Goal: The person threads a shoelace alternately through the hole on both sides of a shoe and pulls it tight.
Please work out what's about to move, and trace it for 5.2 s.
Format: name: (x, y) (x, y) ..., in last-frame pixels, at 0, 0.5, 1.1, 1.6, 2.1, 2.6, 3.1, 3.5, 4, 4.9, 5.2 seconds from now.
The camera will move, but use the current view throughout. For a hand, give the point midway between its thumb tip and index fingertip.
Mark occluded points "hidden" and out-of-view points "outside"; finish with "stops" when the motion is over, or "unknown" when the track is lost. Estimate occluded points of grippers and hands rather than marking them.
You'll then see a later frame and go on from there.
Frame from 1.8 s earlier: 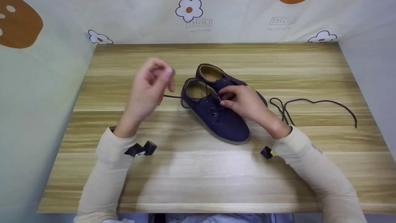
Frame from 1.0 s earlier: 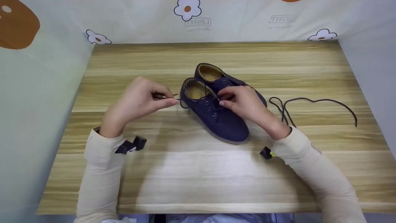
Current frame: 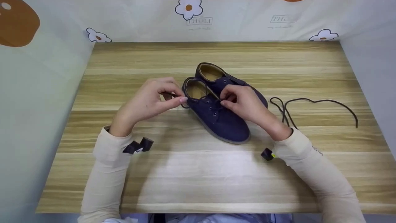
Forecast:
dark shoelace: (192, 100) (193, 102) (204, 98) (207, 90) (206, 91) (206, 89) (205, 89) (204, 91) (210, 92) (208, 90) (198, 89)
left hand: (182, 103) (180, 107) (198, 102) (208, 78) (199, 85) (191, 88) (197, 92) (201, 101) (209, 101) (197, 94) (176, 79)
right hand: (219, 103) (218, 102) (218, 101) (219, 101) (218, 102) (218, 101) (212, 112) (213, 110) (217, 105) (216, 99) (217, 100)

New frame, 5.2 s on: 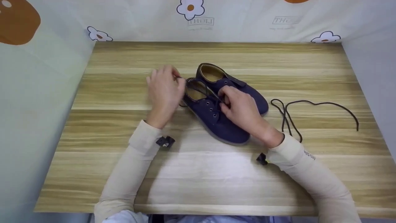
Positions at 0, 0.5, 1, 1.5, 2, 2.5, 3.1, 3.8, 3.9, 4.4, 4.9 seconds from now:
dark shoelace: (199, 90) (191, 86) (188, 100) (202, 92) (206, 94) (215, 95) (213, 98) (207, 102) (207, 102) (205, 101) (205, 100)
left hand: (176, 80) (169, 62) (193, 80) (208, 90) (205, 96) (198, 93) (204, 104) (201, 105) stops
right hand: (218, 101) (218, 101) (219, 93) (201, 99) (200, 104) (228, 68) (213, 86) (206, 101) (206, 101) (204, 103) (206, 99)

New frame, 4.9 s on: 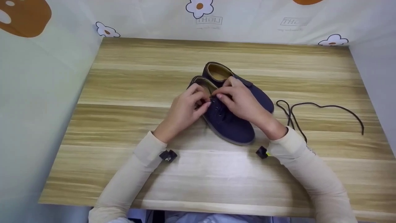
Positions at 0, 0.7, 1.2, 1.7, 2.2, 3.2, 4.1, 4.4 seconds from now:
dark shoelace: (211, 98) (187, 85) (188, 85) (194, 78) (205, 89) (208, 92) (200, 91) (197, 98)
left hand: (206, 103) (127, 56) (116, 51) (138, 37) (203, 64) (208, 83) (185, 88) (196, 121)
right hand: (212, 97) (217, 92) (217, 93) (212, 90) (217, 88) (221, 89) stops

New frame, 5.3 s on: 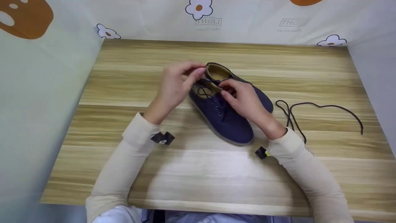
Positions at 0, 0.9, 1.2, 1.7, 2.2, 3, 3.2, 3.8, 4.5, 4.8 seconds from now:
dark shoelace: (204, 90) (223, 99) (225, 97) (239, 77) stops
left hand: (202, 70) (218, 95) (217, 92) (205, 83) (213, 102) (202, 96) (197, 85) (187, 67) (197, 89) (193, 87)
right hand: (217, 91) (221, 91) (227, 91) (273, 52) (291, 39) (298, 36) (296, 36) (296, 35) (296, 34) (271, 36)

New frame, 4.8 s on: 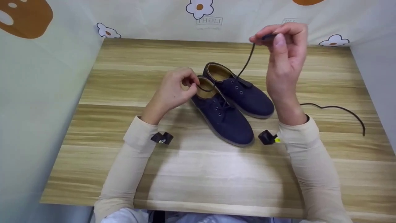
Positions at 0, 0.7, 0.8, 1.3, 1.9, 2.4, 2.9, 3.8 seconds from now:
dark shoelace: (238, 77) (214, 90) (213, 90) (206, 91) (210, 86) (214, 83) (214, 84) (203, 90)
left hand: (193, 87) (199, 82) (199, 79) (196, 82) (194, 83) (201, 90) stops
right hand: (273, 35) (220, 59) (216, 62) (201, 82) (225, 66) (234, 79) (238, 80) (203, 92)

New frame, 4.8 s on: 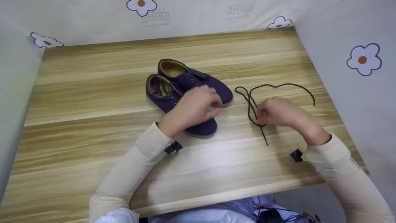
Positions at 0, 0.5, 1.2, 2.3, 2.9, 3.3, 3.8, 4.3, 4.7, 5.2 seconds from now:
dark shoelace: (267, 86) (268, 84) (269, 83) (249, 85) (236, 114) stops
left hand: (218, 109) (215, 124) (216, 96) (184, 99) (186, 92) (189, 96) (190, 95) (193, 91) (194, 89) (195, 88)
right hand: (257, 121) (261, 124) (227, 98) (211, 101) (207, 93) (203, 85) (201, 84) (199, 84) (199, 85) (201, 80)

